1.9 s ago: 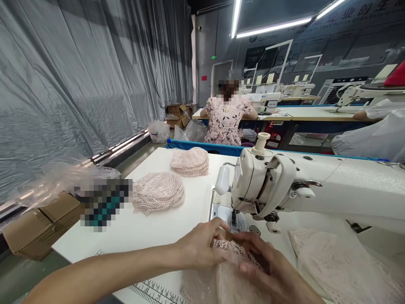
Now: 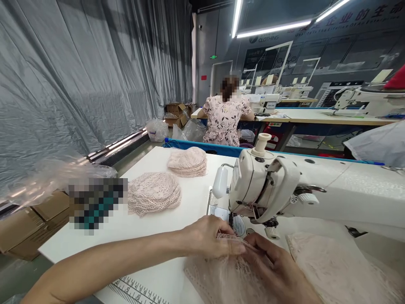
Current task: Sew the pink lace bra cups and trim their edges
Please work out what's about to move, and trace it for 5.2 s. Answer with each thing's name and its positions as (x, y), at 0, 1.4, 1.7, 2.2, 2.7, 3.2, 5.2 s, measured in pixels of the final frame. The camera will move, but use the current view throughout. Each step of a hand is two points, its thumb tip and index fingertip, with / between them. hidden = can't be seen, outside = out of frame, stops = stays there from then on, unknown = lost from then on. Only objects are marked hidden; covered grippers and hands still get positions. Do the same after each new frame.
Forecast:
pink lace bra cup: (225, 274) (223, 268) (223, 264) (219, 261) (226, 254) (233, 242) (229, 236)
left hand: (241, 252)/(235, 246) (252, 276)/(236, 253) (233, 239)/(232, 244) (230, 233)/(228, 227) (228, 238)/(223, 239) (240, 274)/(225, 257) (228, 251)/(226, 261)
right hand: (241, 241)/(247, 261) (242, 244)/(254, 264) (243, 242)/(252, 263) (240, 261)/(233, 250) (240, 251)/(234, 237) (241, 280)/(236, 255) unknown

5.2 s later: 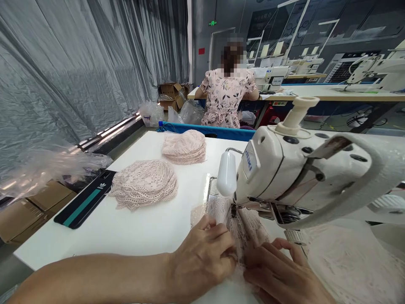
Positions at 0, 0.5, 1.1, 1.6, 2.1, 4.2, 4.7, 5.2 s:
pink lace bra cup: (233, 232) (234, 232) (231, 225) (226, 208) (234, 213) (197, 239) outside hidden
left hand: (232, 251)/(229, 262) (233, 257)/(228, 269) (233, 252)/(232, 254) (231, 222)/(231, 222) (229, 228)/(224, 235) outside/(199, 261) outside unknown

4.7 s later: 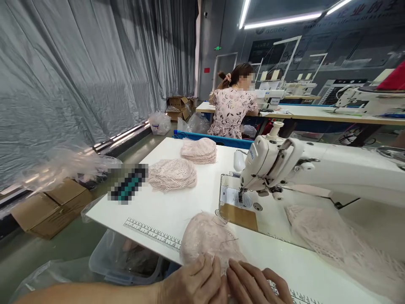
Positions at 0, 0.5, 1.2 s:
pink lace bra cup: (212, 249) outside outside
left hand: (223, 286)/(225, 275) outside outside

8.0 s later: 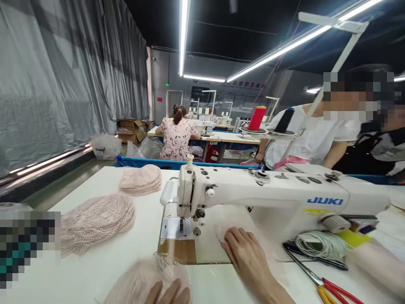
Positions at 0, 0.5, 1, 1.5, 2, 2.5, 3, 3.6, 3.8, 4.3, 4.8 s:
pink lace bra cup: hidden (230, 240) (239, 257) stops
pink lace bra cup: (247, 236) outside outside outside outside outside outside outside hidden outside outside
right hand: (220, 238)/(225, 241) (336, 288)/(326, 295) outside outside outside outside outside outside unknown

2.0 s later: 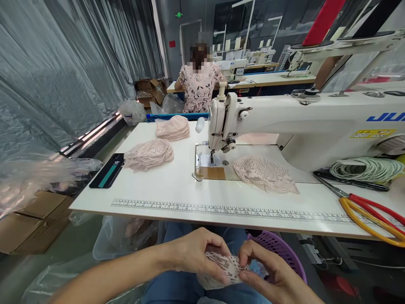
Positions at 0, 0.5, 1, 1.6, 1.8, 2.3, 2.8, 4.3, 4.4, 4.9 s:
pink lace bra cup: (221, 270) (220, 270) (218, 269) (213, 276) (212, 280) (215, 268) (219, 265) (218, 266) (217, 265) (217, 260)
left hand: (236, 295)/(230, 267) (227, 269)/(218, 262) (225, 274)/(223, 264) (222, 276)/(213, 268) (222, 277)/(215, 270) (217, 270)/(212, 264) (219, 268)/(221, 259) (221, 268)/(221, 262) (221, 264)/(221, 262) (218, 249)/(207, 248)
right hand: (240, 269)/(242, 267) (238, 263)/(246, 277) (228, 274)/(224, 263) (217, 267)/(224, 270) (216, 276)/(220, 274) (220, 263)/(232, 276) (220, 253)/(228, 258) (225, 264)/(235, 276) (224, 263)/(235, 275) (233, 267)/(231, 261)

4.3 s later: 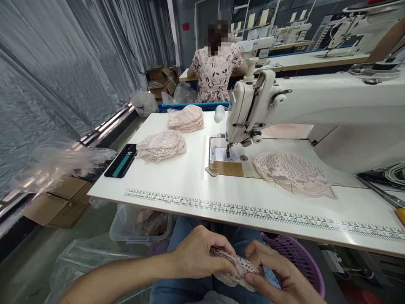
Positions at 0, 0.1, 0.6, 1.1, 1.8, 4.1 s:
pink lace bra cup: (234, 269) (233, 269) (233, 263) (246, 270) (254, 280) hidden
left hand: (238, 273)/(237, 265) (238, 269)/(238, 265) (235, 253)/(222, 250) (241, 255)/(225, 249) (248, 263)/(234, 255) unknown
right hand: (242, 270)/(253, 283) (241, 268)/(253, 283) (252, 274)/(250, 267) (269, 303)/(280, 297) outside/(274, 297) unknown

